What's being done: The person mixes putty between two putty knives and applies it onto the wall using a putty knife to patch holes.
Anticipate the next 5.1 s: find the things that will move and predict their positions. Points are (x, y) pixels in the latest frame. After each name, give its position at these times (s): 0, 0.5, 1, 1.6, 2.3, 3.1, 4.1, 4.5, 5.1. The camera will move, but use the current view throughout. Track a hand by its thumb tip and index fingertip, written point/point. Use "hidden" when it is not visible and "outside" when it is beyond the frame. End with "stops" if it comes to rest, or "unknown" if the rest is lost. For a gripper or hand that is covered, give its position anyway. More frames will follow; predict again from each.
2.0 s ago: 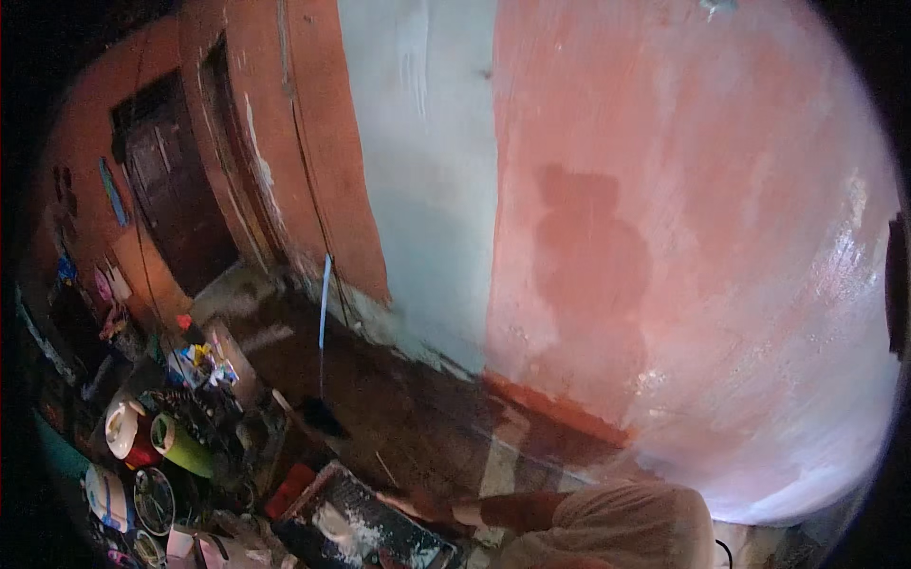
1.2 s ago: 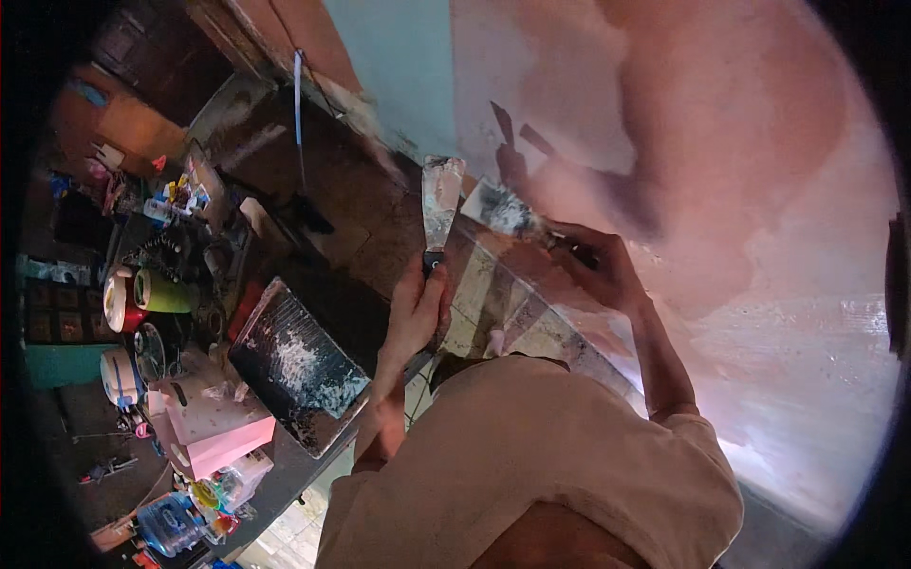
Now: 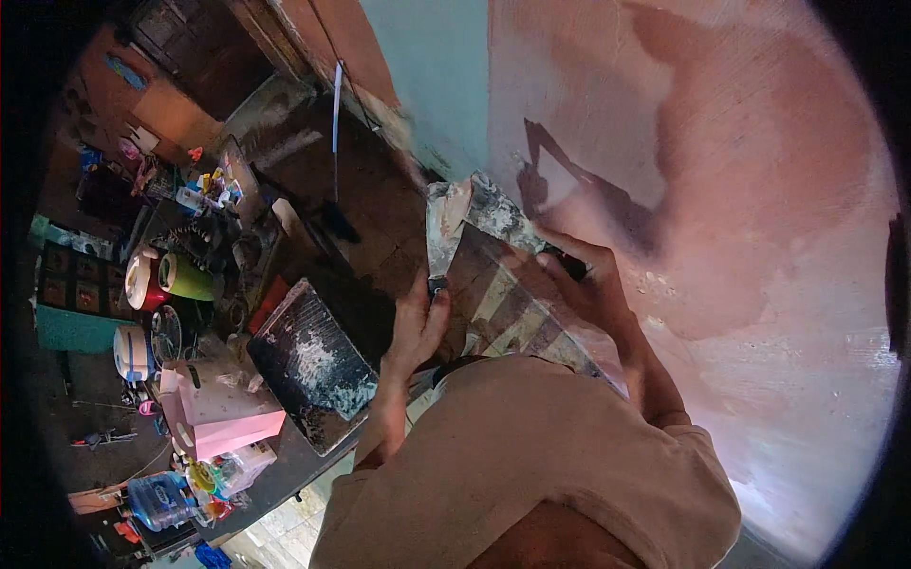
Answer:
narrow putty knife with black and teal handle: (440, 255) (437, 276) (449, 286) (455, 284) (432, 322) (423, 321) (437, 269) (442, 273) (453, 281)
wide putty knife with black handle: (522, 232) (536, 238) (531, 242) (568, 236) (543, 268) (503, 286) (517, 241) (524, 239) (548, 233)
left hand: (441, 287)/(440, 276) (432, 303)/(442, 304) (442, 303)/(456, 309) (446, 315)/(447, 298) (423, 337)/(415, 330) (412, 325)/(403, 339) (432, 284)/(444, 294) (436, 294)/(443, 294) (445, 298)/(453, 305)
right hand: (543, 255)/(538, 222) (551, 261)/(544, 231) (559, 273)/(559, 248) (605, 248)/(592, 221) (577, 271)/(559, 254) (519, 277)/(509, 268) (552, 268)/(535, 252) (566, 265)/(550, 249) (576, 263)/(563, 234)

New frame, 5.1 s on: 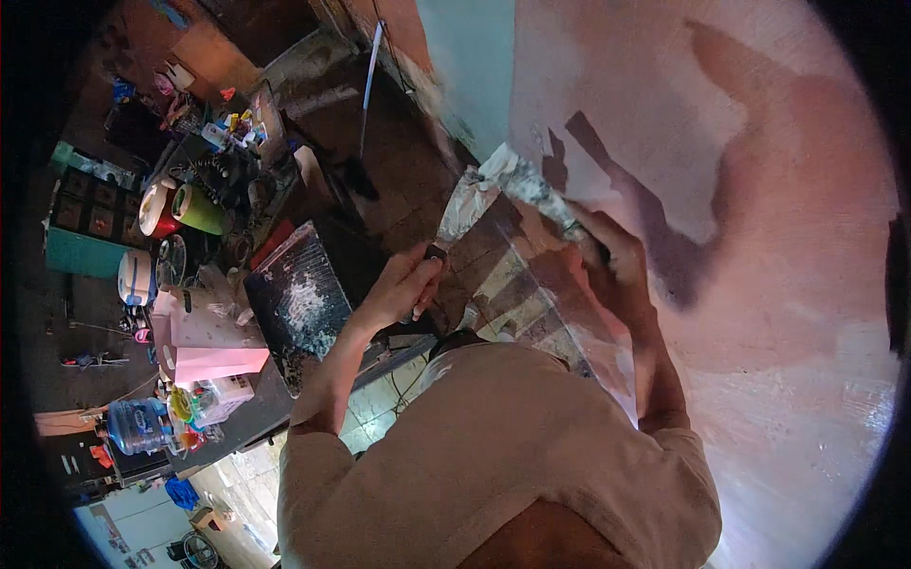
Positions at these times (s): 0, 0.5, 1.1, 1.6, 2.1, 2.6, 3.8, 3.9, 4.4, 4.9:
narrow putty knife with black and teal handle: (447, 238) (450, 241) (441, 240) (449, 235) (446, 221) (452, 243) (469, 244) (472, 241) (525, 232) (523, 189)
wide putty knife with black handle: (549, 203) (560, 201) (520, 235) (524, 203) (529, 212) (584, 200) (544, 248) (560, 252) (614, 236) (636, 215)
left hand: (436, 253)/(443, 262) (436, 258)/(448, 269) (438, 251)/(447, 260) (438, 244)/(451, 256) (439, 232)/(455, 241) (433, 263)/(440, 271) (460, 256)/(465, 264) (465, 251)/(470, 261) (509, 236)/(518, 249) (507, 189)/(516, 209)
right hand: (574, 240)/(564, 207) (589, 222)/(577, 196) (543, 254)/(532, 233) (548, 231)/(540, 201) (550, 251)/(546, 222) (613, 226)/(603, 197) (572, 260)/(562, 254) (581, 260)/(567, 255) (645, 266)/(634, 252) (664, 245)/(653, 229)

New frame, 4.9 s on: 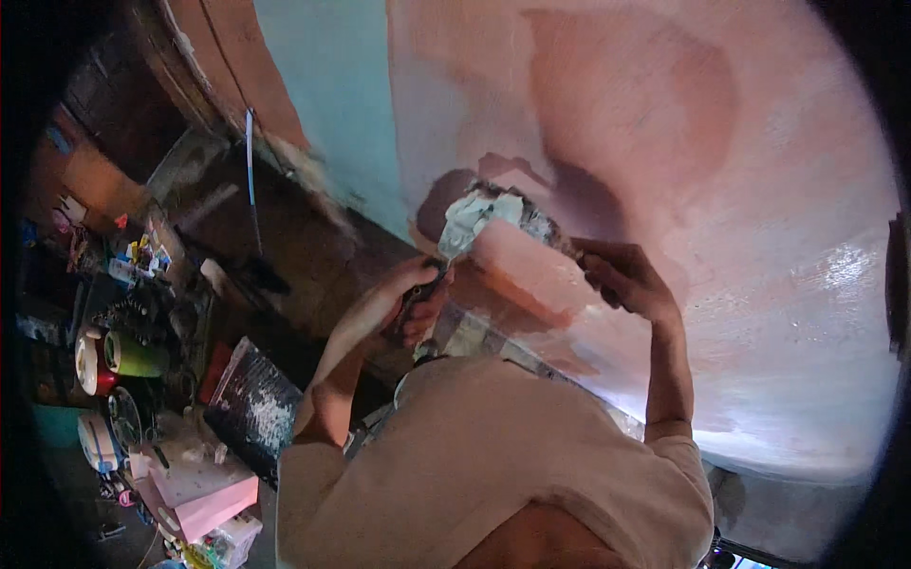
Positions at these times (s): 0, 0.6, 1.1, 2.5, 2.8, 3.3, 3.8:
narrow putty knife with black and teal handle: (447, 259) (476, 281) (504, 303) (519, 280) (484, 179) (445, 200) (410, 224)
wide putty knife with black handle: (554, 239) hidden hidden hidden (672, 157) (557, 210) (589, 204)
left hand: (434, 266)/(447, 279) (456, 296)/(470, 308) (485, 314)/(494, 330) (495, 298)/(500, 312) (456, 196)/(482, 219) (426, 214)/(448, 232) (392, 243)/(403, 259)
right hand: (588, 256)/(572, 244) (872, 209)/(842, 127) unknown

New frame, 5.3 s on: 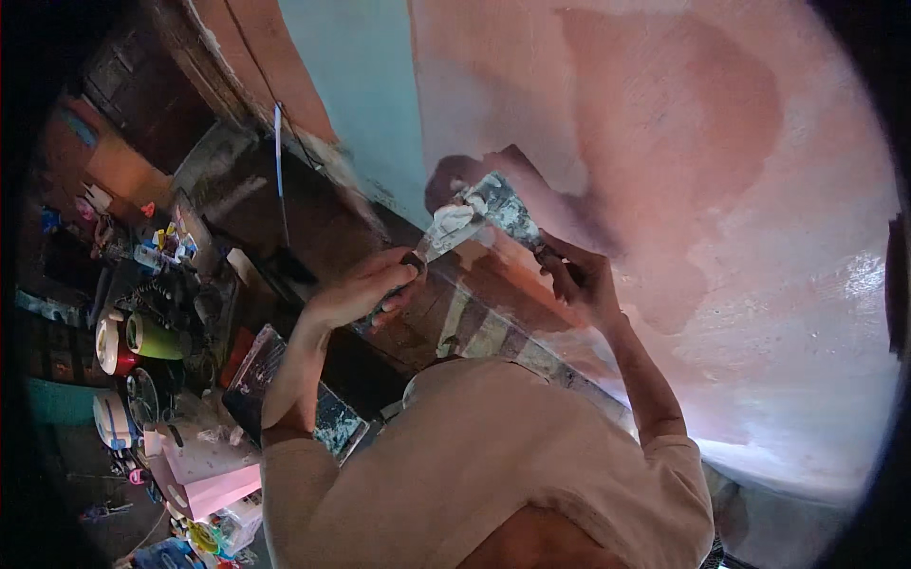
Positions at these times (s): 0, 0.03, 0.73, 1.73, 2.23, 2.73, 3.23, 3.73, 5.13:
narrow putty knife with black and teal handle: (426, 250) (427, 251) (422, 248) (426, 227) (469, 226) (529, 224) (540, 244) (543, 252) (562, 251)
wide putty knife with black handle: (530, 236) (528, 237) (526, 257) (532, 235) (694, 135) hidden hidden hidden hidden
left hand: (414, 266)/(415, 280) (415, 265)/(416, 279) (419, 258)/(422, 270) (425, 235)/(427, 250) (443, 234)/(459, 251) (511, 233)/(518, 244) (521, 250)/(521, 267) (524, 255)/(524, 273) (539, 253)/(536, 269)
right hand: (550, 253)/(544, 233) (548, 255)/(541, 233) (549, 262)/(533, 250) (553, 236)/(533, 234) (739, 195)/(697, 143) unknown

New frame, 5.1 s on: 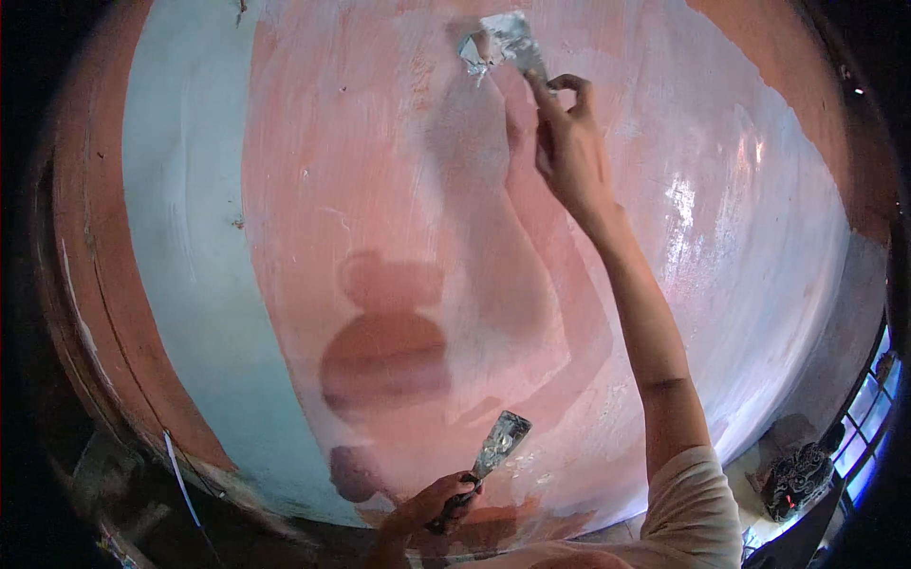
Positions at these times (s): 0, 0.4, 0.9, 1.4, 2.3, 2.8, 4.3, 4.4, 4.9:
narrow putty knife with black and teal handle: (483, 468) (456, 421) (427, 388) (421, 389) (408, 401) (428, 413) (390, 416) (378, 419) (393, 449)
wide putty knife with black handle: (532, 71) (506, 97) (562, 160) (493, 351) (508, 377) (496, 377) (466, 386) (478, 396) (464, 406)
left hand: (471, 479)/(476, 489) (446, 441)/(460, 444) (420, 404)/(437, 413) (416, 399)/(431, 417) (402, 414)/(417, 433) (413, 417)/(425, 436) (375, 429)/(391, 449) (366, 433)/(379, 453) (382, 458)/(398, 480)
right hand: (548, 119)/(533, 67) (513, 146)/(513, 100) (596, 222)/(579, 172) (533, 377)/(507, 358) (552, 395)/(526, 377) (527, 380)/(502, 367) (497, 403)/(479, 388) (503, 410)/(488, 396) (494, 406)/(475, 402)

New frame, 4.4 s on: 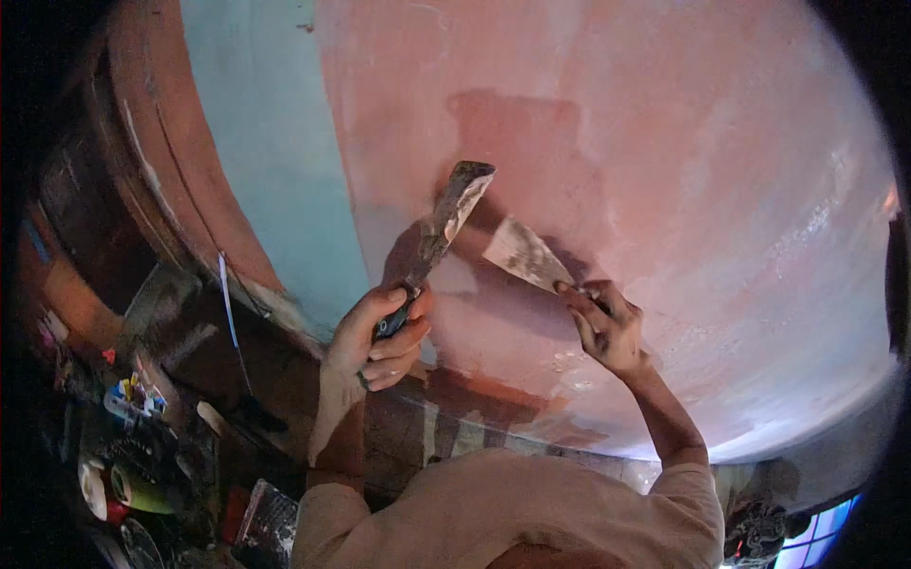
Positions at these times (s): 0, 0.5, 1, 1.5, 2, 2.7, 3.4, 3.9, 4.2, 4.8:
narrow putty knife with black and teal handle: (423, 265) (428, 307) (423, 297) (402, 301) (414, 346) (408, 350) (412, 353) (415, 349) (412, 353) (395, 311)
wide putty knife with black handle: (554, 276) (533, 281) (566, 271) (563, 313) (573, 323) (545, 334) (509, 346) (491, 351) (474, 355) (563, 279)
left hand: (402, 278)/(411, 307) (411, 313)/(421, 346) (400, 309)/(407, 339) (380, 313)/(392, 344) (396, 350)/(382, 366) (400, 354)/(386, 369) (407, 356)/(394, 369) (410, 355)/(398, 371) (409, 360)/(395, 373) (378, 326)/(394, 344)
right hand: (576, 304)/(566, 281) (568, 296)/(548, 282) (574, 302)/(572, 273) (582, 324)/(569, 309) (605, 316)/(589, 301) (570, 329)/(558, 317) (536, 343)/(527, 334) (511, 349)/(502, 341) (493, 354)/(485, 349) (580, 315)/(566, 258)

